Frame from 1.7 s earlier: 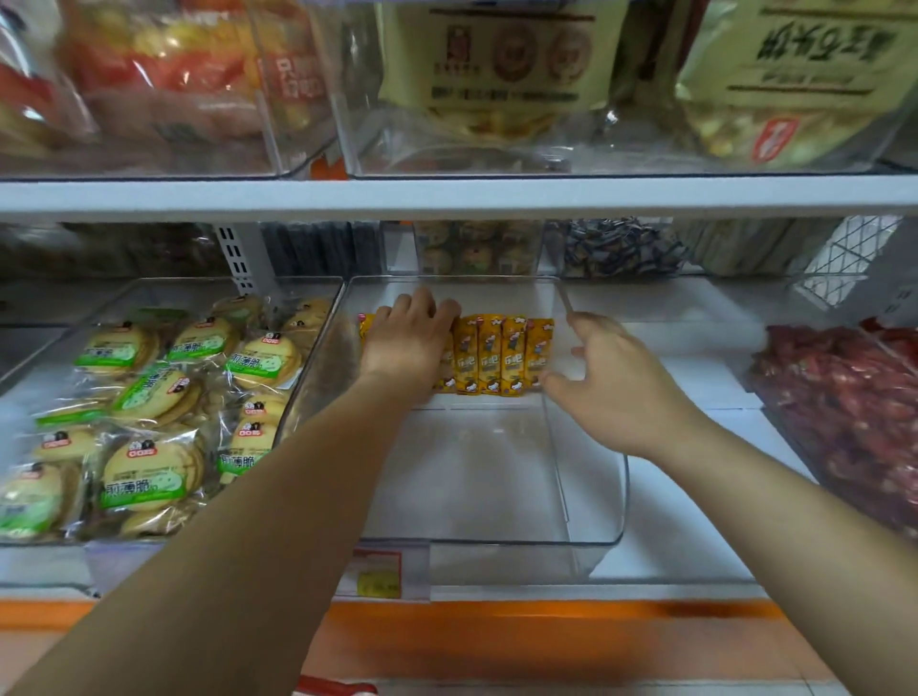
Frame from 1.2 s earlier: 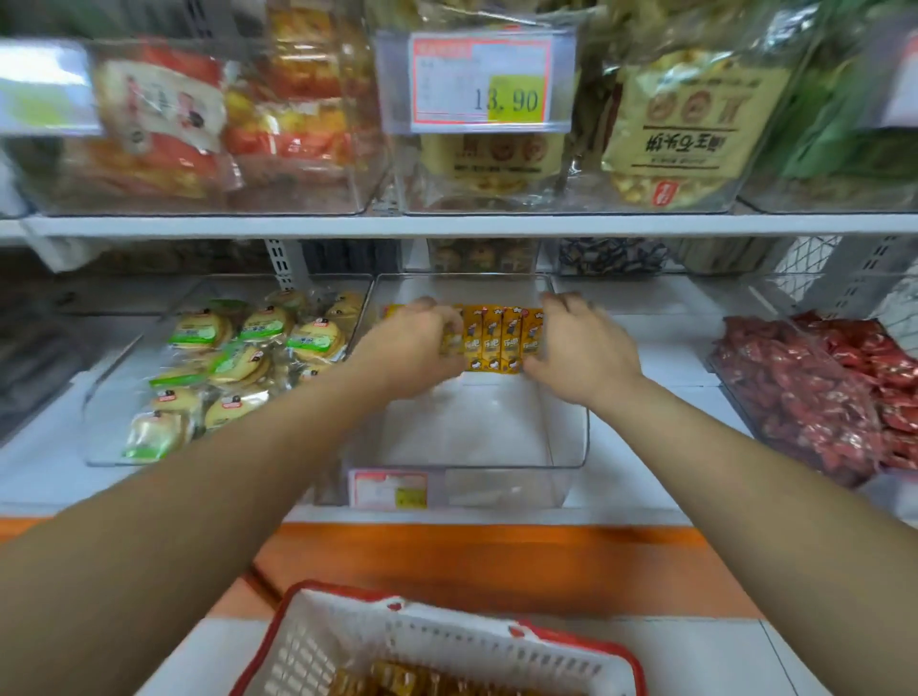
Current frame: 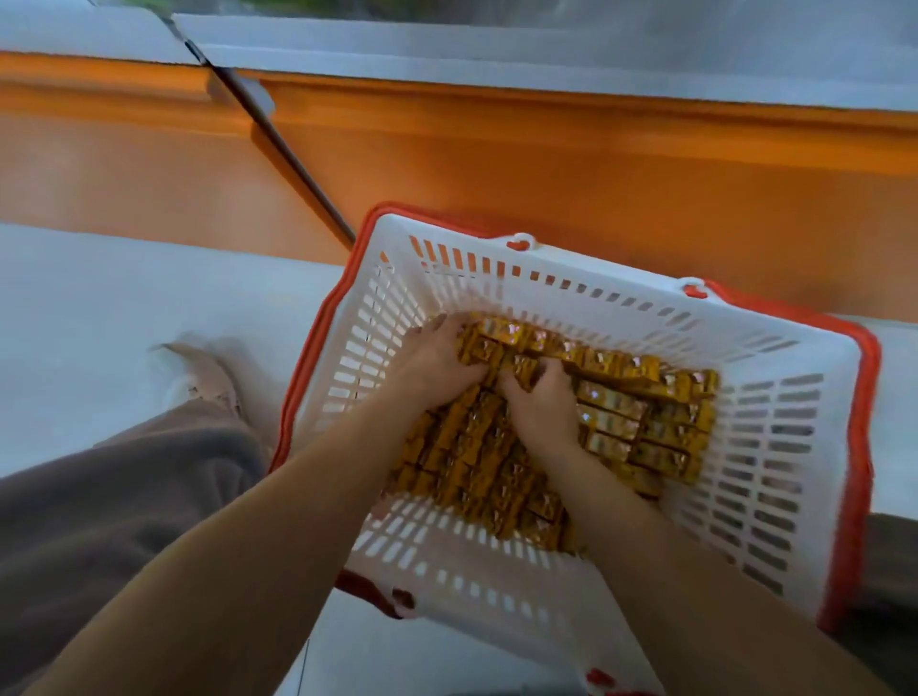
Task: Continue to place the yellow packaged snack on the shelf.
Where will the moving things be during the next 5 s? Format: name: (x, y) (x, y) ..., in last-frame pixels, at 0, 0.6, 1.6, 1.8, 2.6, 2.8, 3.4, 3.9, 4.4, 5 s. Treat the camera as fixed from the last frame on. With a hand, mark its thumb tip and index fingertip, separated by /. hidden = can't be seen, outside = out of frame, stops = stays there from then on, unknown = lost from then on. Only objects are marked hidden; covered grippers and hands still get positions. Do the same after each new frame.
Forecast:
yellow snack packet: hidden (550, 367) (689, 390) (809, 405) (796, 142) (807, 29) hidden outside outside outside
yellow snack packet: hidden (533, 365) (663, 365) (782, 360) outside outside hidden outside outside hidden
yellow snack packet: hidden (471, 354) (486, 314) (492, 254) outside outside hidden outside outside outside
left hand: (485, 366)/(465, 314) (485, 381)/(483, 320) (517, 361)/(473, 312) (630, 217)/(524, 182) unknown
right hand: (503, 367)/(534, 362) (531, 367)/(543, 349) (681, 366)/(655, 328) (851, 332)/(751, 242) unknown

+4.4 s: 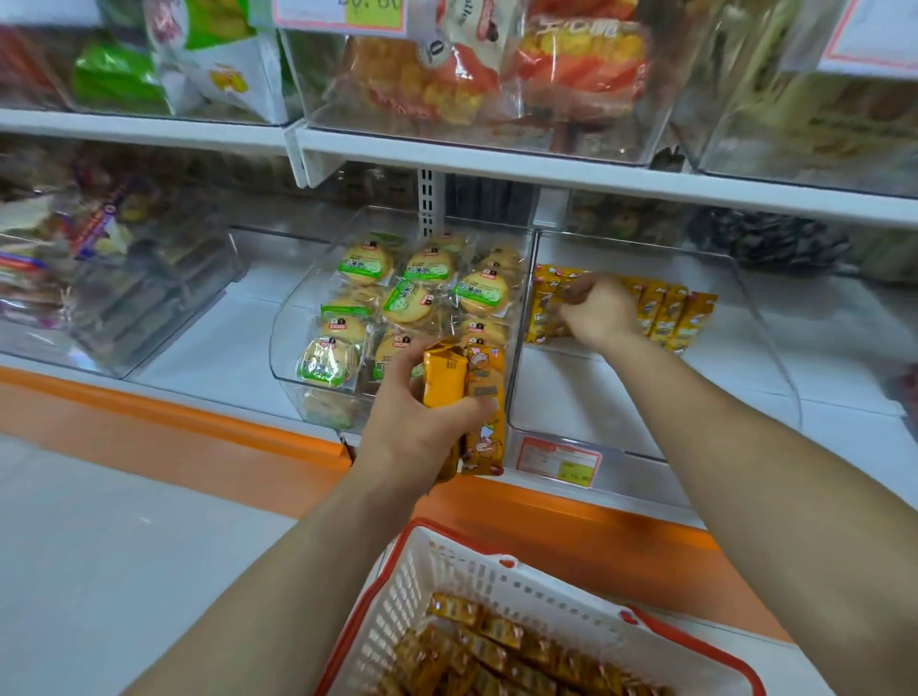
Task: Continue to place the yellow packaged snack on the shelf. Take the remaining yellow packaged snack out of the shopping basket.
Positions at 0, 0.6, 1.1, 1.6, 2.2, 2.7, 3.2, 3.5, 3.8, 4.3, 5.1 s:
yellow snack packet: (485, 416) (543, 453) (558, 433) (583, 316) (558, 328) (560, 316) stops
yellow snack packet: hidden hidden (490, 430) (459, 408) (465, 417) (479, 420) (518, 453) (545, 489) (575, 453) (588, 451) (581, 319)
yellow snack packet: (445, 402) (470, 439) (460, 436) (424, 417) (433, 424) (447, 425) (472, 453) (481, 486) (481, 480) (469, 448) (473, 429)
left hand: (498, 406)/(456, 343) (536, 447)/(506, 399) (510, 421)/(503, 398) (473, 407)/(470, 386) (474, 418)/(473, 394) (489, 417)/(482, 393) (517, 449)/(517, 427) (537, 475)/(548, 436) (555, 465)/(535, 419) (524, 417)/(506, 400) (495, 416)/(475, 380)
right hand: (552, 304)/(569, 295) (555, 436)/(558, 399) (557, 463)/(570, 423) (574, 324)/(597, 284) (551, 331)/(565, 297) (564, 302)/(580, 288) (541, 409)/(532, 387) (561, 448)/(546, 432) (594, 412)/(585, 389) (594, 458)/(575, 369) (584, 318)/(599, 295)

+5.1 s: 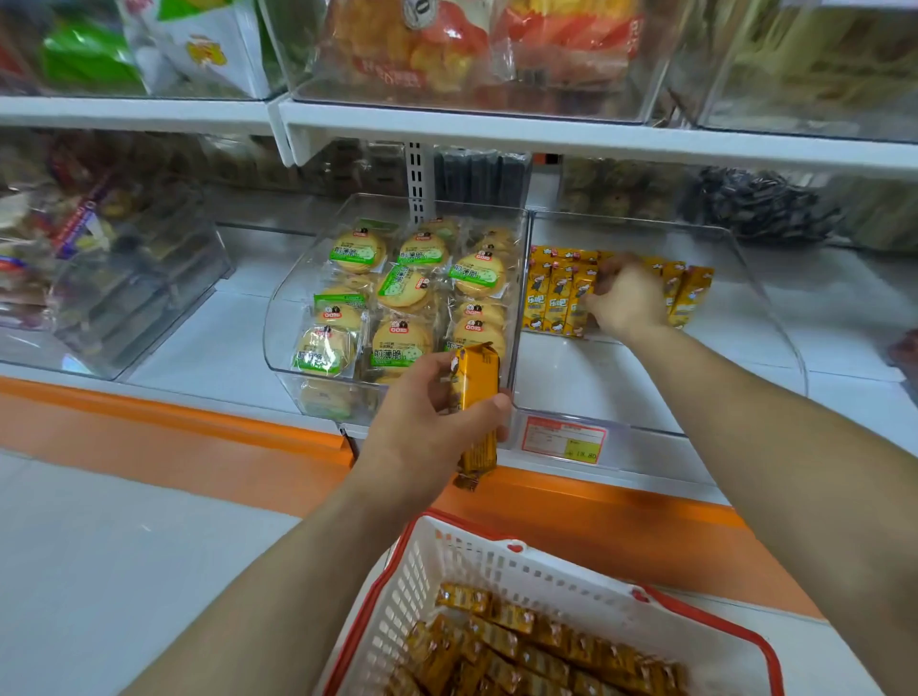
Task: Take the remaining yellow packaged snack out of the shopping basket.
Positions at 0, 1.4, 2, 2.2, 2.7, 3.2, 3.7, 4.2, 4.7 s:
yellow snack packet: (476, 412) (552, 413) (613, 303) (601, 303) (613, 307) (590, 365) stops
left hand: (499, 395)/(476, 361) (561, 405)/(537, 366) (537, 412)/(506, 361) (536, 406)/(501, 364) (530, 399)/(501, 353) (509, 690)/(494, 643) outside/(482, 627) (470, 661)/(447, 599) (473, 687)/(459, 603)
right hand: (583, 298)/(597, 274) (563, 420)/(570, 341) (620, 311)/(631, 266) (609, 305)/(613, 263) (615, 317)/(636, 279) (571, 678)/(565, 652) (532, 689)/(550, 654) (495, 672)/(520, 646) (491, 646)/(517, 637)

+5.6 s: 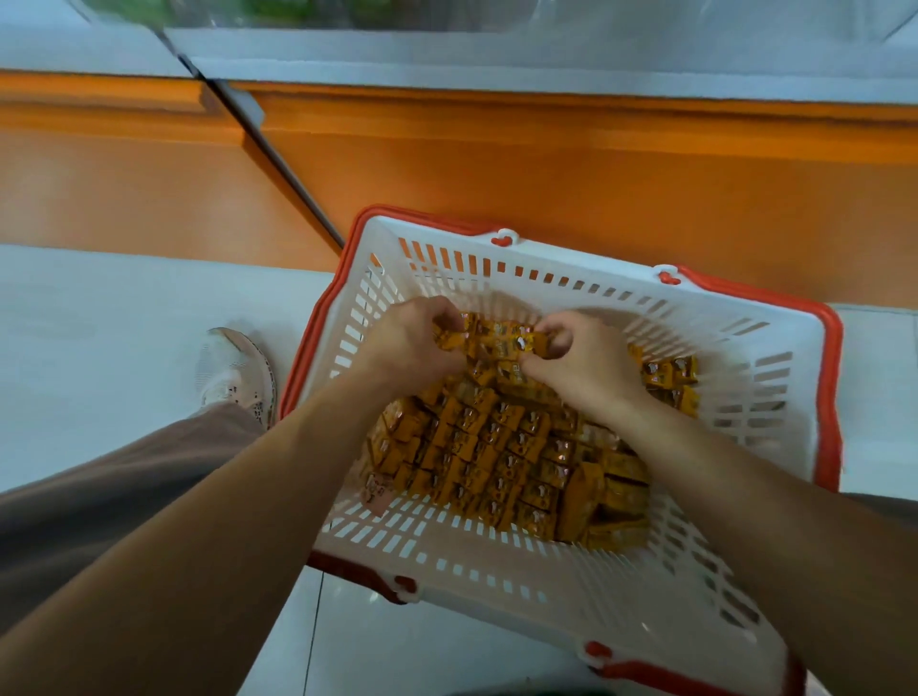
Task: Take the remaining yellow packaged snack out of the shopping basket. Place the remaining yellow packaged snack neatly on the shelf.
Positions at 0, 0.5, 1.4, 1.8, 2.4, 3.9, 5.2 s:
yellow snack packet: (525, 346) (719, 432) (639, 230) (610, 221) outside outside outside
yellow snack packet: hidden (643, 429) (565, 192) (536, 203) (488, 41) outside outside
yellow snack packet: (468, 342) (549, 471) (480, 265) (455, 252) (407, 136) outside outside
yellow snack packet: (452, 342) (454, 445) (432, 242) (402, 244) (322, 137) outside outside
left hand: (461, 354)/(464, 326) (573, 344)/(560, 313) outside/(490, 68) outside/(455, 79) outside outside unknown
right hand: (516, 355)/(528, 331) (656, 359)/(583, 294) (545, 4)/(518, 137) (515, 138)/(482, 173) outside outside outside

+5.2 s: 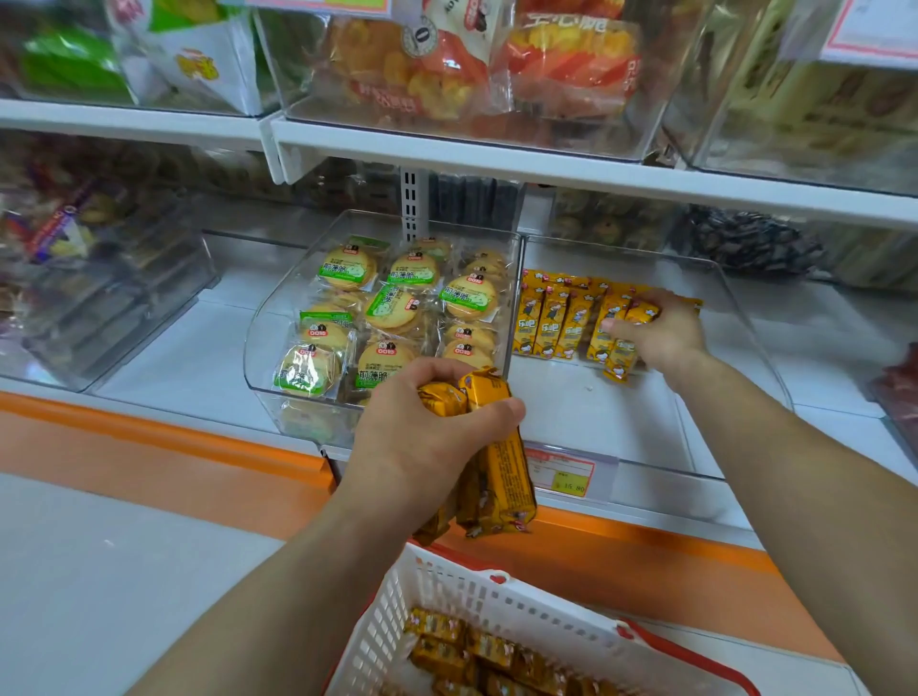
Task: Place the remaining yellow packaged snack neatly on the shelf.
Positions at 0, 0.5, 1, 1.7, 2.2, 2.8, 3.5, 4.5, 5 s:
yellow snack packet: (502, 452) (502, 455) (504, 449) (543, 458) (585, 435) (653, 343) stops
yellow snack packet: (470, 466) (473, 466) (473, 464) (525, 497) (541, 479) (517, 461) (530, 466) (685, 378) (680, 338)
yellow snack packet: (439, 459) (443, 461) (444, 459) (483, 493) (487, 480) (465, 462) (478, 467) (530, 498) (539, 447)
left hand: (518, 397)/(479, 373) (523, 404)/(482, 382) (520, 400)/(478, 378) (581, 399)/(517, 394) (543, 414)/(529, 389) (523, 392)/(504, 372) (541, 400)/(521, 378) (597, 435)/(567, 411) (581, 442)/(538, 374)
right hand: (598, 324)/(626, 298) (591, 336)/(621, 301) (618, 334)/(634, 309) (521, 479)/(524, 420) (572, 450)/(552, 419) (668, 336)/(662, 308) (617, 390)/(619, 363) (706, 370)/(720, 332) (682, 328)/(676, 299)

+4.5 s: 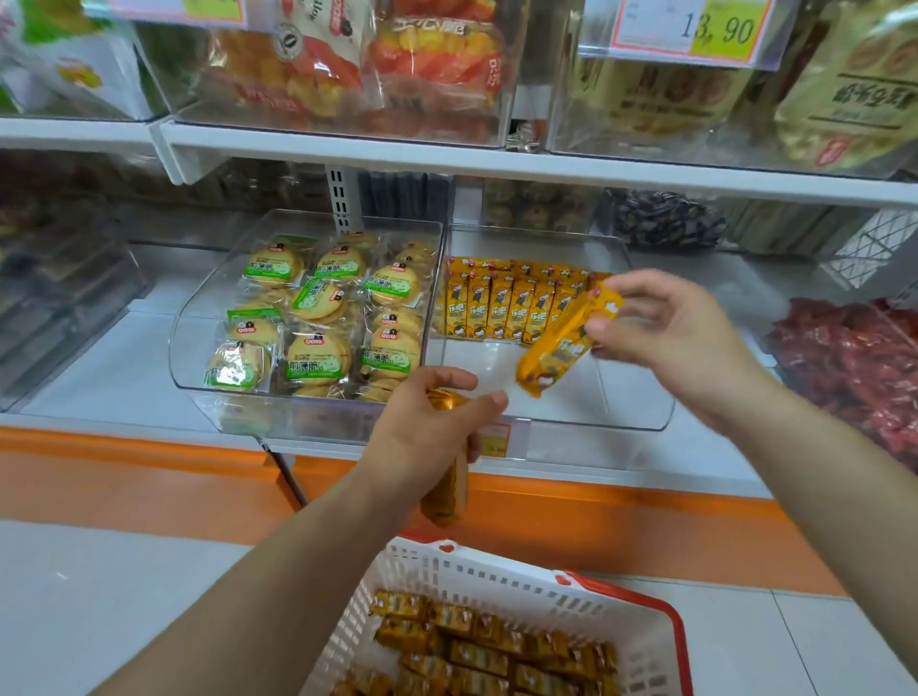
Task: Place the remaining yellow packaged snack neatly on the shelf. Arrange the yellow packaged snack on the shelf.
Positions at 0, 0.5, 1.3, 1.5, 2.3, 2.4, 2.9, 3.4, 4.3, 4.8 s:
yellow snack packet: (568, 339) (590, 310) (582, 314) (582, 314) (582, 314) (582, 314) (582, 314) (582, 314) (573, 317) (585, 314)
yellow snack packet: (446, 459) (445, 411) (476, 401) (506, 405) (609, 329) (614, 316) (594, 314) (601, 307) (603, 285) (600, 312)
left hand: (500, 397)/(477, 379) (473, 400)/(446, 348) (500, 427)/(501, 385) (523, 447)/(529, 388) (456, 377)/(426, 320) (445, 382)/(400, 321) (464, 408)/(423, 356) (471, 368)/(445, 315) (576, 309)/(575, 275) (586, 306)/(575, 266)
right hand: (585, 330)/(594, 296) (591, 301)/(586, 275) (524, 352)/(513, 326) (512, 384)/(497, 348) (597, 335)/(626, 291) (602, 321)/(626, 279) (595, 321)/(604, 282) (600, 304)/(606, 274) (609, 285)/(603, 260) (610, 297)/(625, 247)

